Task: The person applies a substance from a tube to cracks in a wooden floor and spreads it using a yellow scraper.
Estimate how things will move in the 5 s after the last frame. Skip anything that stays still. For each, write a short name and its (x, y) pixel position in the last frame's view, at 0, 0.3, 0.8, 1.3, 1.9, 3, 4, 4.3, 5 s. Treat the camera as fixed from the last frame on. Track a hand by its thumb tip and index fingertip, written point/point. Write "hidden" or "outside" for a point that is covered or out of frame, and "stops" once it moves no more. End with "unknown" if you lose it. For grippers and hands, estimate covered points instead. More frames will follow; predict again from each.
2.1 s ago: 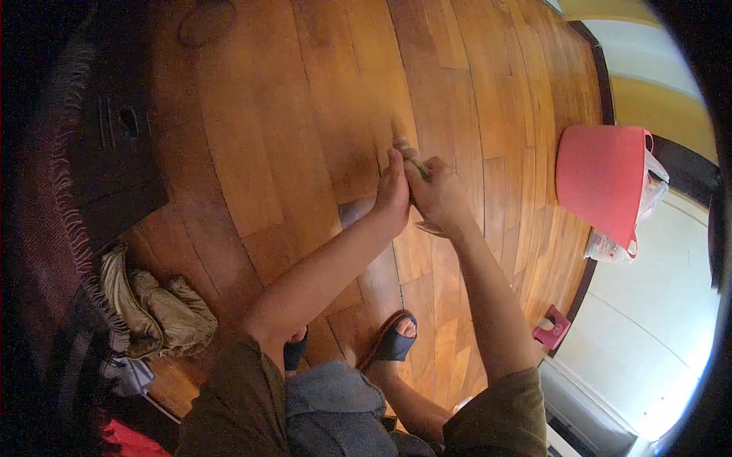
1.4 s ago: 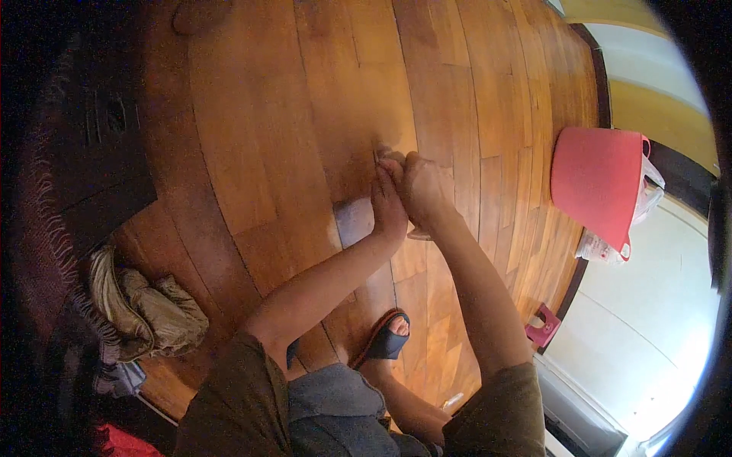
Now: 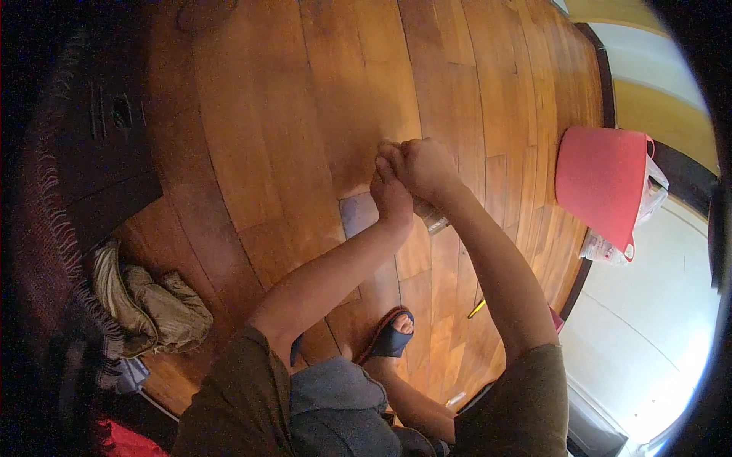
brown filler tube with nozzle: (411, 192) (413, 191) (411, 194) (411, 190) (412, 196) (412, 215) (413, 221) (415, 216) (415, 229)
left hand: (374, 157)/(399, 150) (396, 164)/(410, 162) (411, 170)/(421, 169) (406, 173)/(414, 164) (406, 174)/(410, 169) (406, 200)/(410, 192) (407, 209)/(410, 195) (409, 202)/(410, 190) (405, 212)/(411, 204)
right hand: (386, 152)/(405, 161) (396, 153)/(414, 161) (400, 164)/(414, 167) (397, 157)/(409, 161) (394, 162)/(403, 169) (397, 184)/(405, 192) (396, 189)/(407, 196) (395, 183)/(409, 191) (402, 194)/(413, 204)

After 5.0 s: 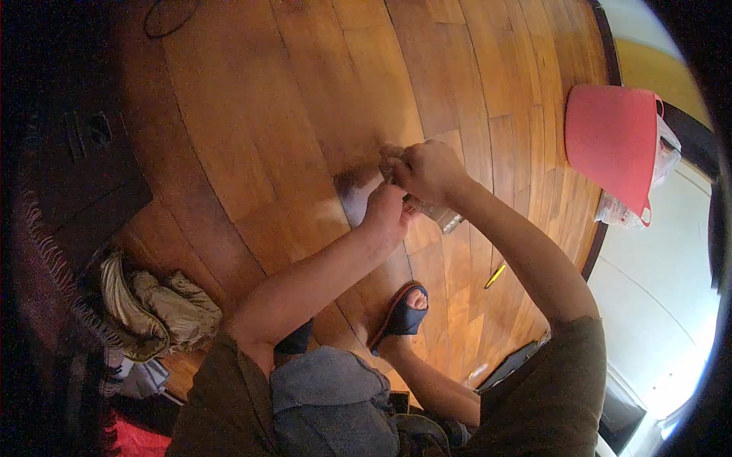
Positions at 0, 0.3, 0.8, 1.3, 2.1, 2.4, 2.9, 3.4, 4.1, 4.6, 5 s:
brown filler tube with nozzle: (416, 199) (415, 205) (413, 198) (415, 206) (411, 205) (416, 209) (421, 218) (391, 238) (359, 281) (369, 306) (387, 308)
left hand: (404, 182)/(410, 173) (408, 195)/(412, 186) (398, 184)/(406, 177) (405, 191)/(409, 184) (408, 186)/(407, 177) (402, 188)/(410, 182) (406, 202)/(413, 196) (395, 240)/(392, 230) (357, 283)/(358, 270) (369, 286)/(370, 284) (401, 293)/(397, 310)
right hand: (398, 163)/(412, 172) (401, 175)/(412, 182) (392, 163)/(408, 171) (398, 172)/(406, 180) (389, 172)/(401, 177) (393, 177)/(406, 183) (402, 185)/(414, 191) (393, 232)/(397, 230) (364, 288)/(370, 285) (374, 321)/(385, 311) (407, 378)/(410, 373)

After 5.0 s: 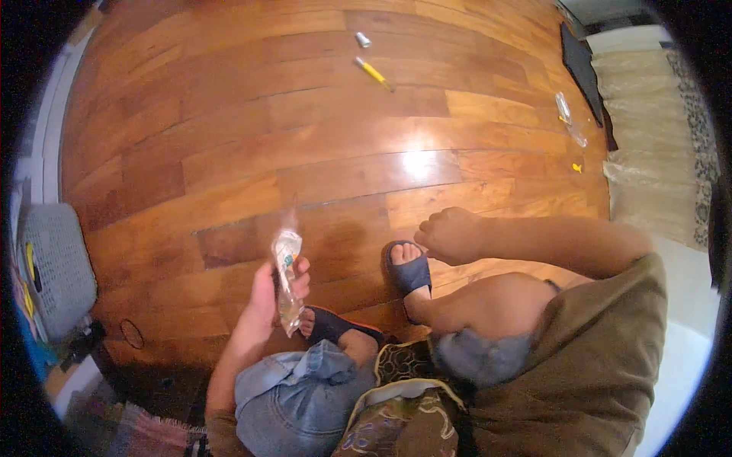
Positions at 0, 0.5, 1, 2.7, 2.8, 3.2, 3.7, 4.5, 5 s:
brown filler tube with nozzle: (286, 272) (351, 262) (280, 306) (275, 149) (287, 142) (453, 119) (450, 134) (362, 161) (246, 248)
yellow plastic scraper: (576, 168) (576, 168) (576, 168) (576, 168) (576, 168) (576, 168) (576, 168) (558, 160) (551, 158)
left hand: (280, 252)/(297, 259) (340, 228)/(364, 249) (253, 273)/(290, 291) (271, 107)/(323, 137) (286, 98)/(336, 131) (463, 101)/(455, 122) (452, 123)/(448, 144) (364, 140)/(359, 164) (243, 214)/(241, 242)
right hand: (432, 254)/(435, 244) (382, 257)/(382, 253) (375, 79)/(384, 72) (533, 259)/(533, 260) (536, 257)/(536, 258) (541, 194)/(542, 195) (562, 162)/(569, 167) (550, 160)/(552, 171) (547, 161)/(550, 170)

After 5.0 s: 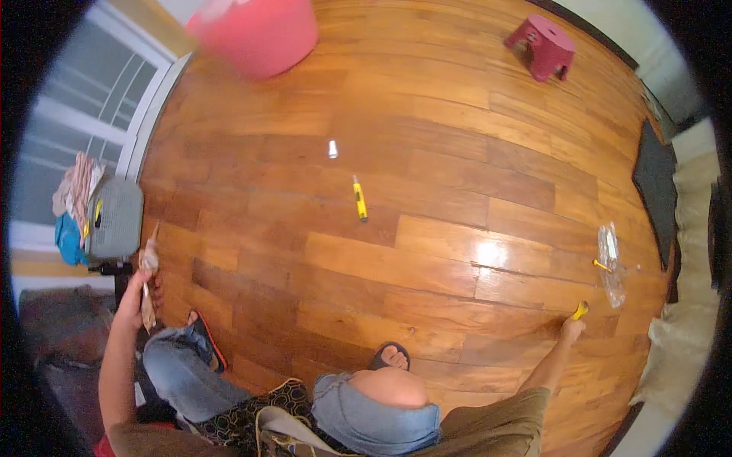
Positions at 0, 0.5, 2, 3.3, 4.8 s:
brown filler tube with nozzle: (148, 280) (149, 259) (181, 279) stops
yellow plastic scraper: (580, 311) hidden (174, 246) stops
left hand: (147, 268)/(153, 277) (145, 258)/(150, 260) (178, 276)/(181, 275) stops
right hand: (573, 313)/(575, 324) (551, 270)/(553, 273) (187, 242)/(191, 242) (178, 239)/(182, 237) (184, 242)/(187, 241)

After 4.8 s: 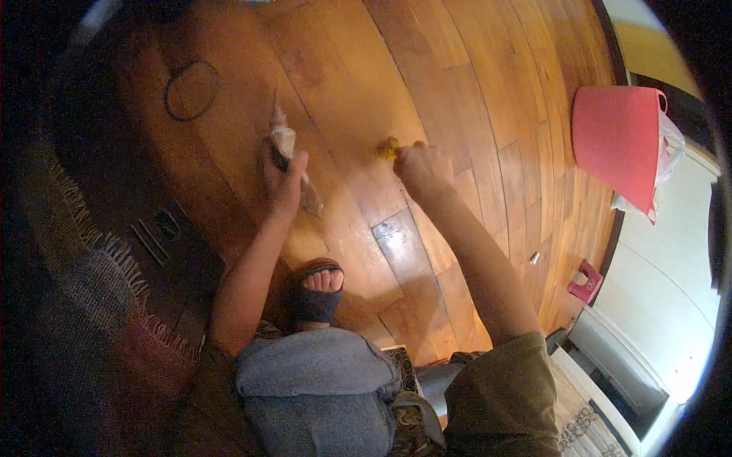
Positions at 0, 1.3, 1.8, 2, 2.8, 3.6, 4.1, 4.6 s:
yellow plastic scraper: (392, 149) (411, 200) (412, 212) (417, 217) (414, 147) (387, 120) (384, 120) (406, 103)
left hand: (300, 158)/(283, 139) (295, 154)/(283, 140) (294, 154)/(281, 138) (293, 155)/(282, 138) (297, 154)/(293, 153) (295, 163)/(281, 145) (292, 163)/(278, 147) (298, 161)/(284, 142)
right hand: (405, 161)/(405, 160) (424, 210)/(427, 212) (422, 223)/(426, 224) (431, 225)/(434, 226) (424, 151)/(416, 146) (398, 112)/(396, 100) (395, 108)/(394, 95) (413, 107)/(420, 101)

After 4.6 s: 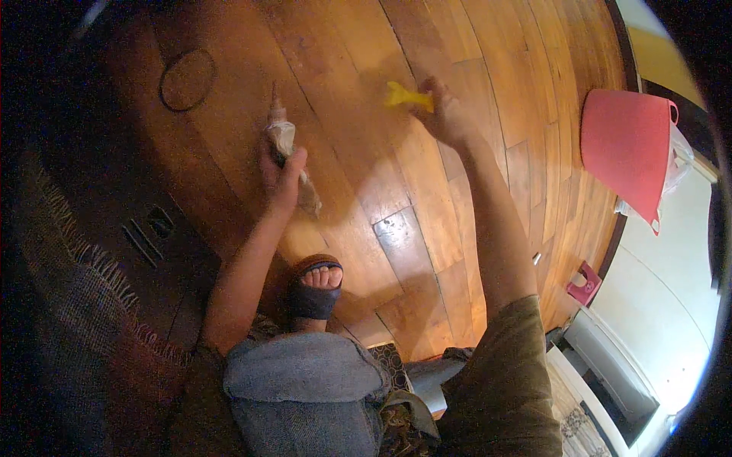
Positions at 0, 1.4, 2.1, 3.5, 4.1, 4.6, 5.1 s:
yellow plastic scraper: (408, 97) (392, 142) (388, 89) (390, 97) (376, 78) (365, 82) (367, 80)
right hand: (415, 102)/(423, 95) (401, 144)/(403, 135) (391, 80)/(388, 78) (400, 86)/(405, 80) (390, 81)/(393, 76) (377, 99)/(376, 95) (380, 93)/(381, 92)

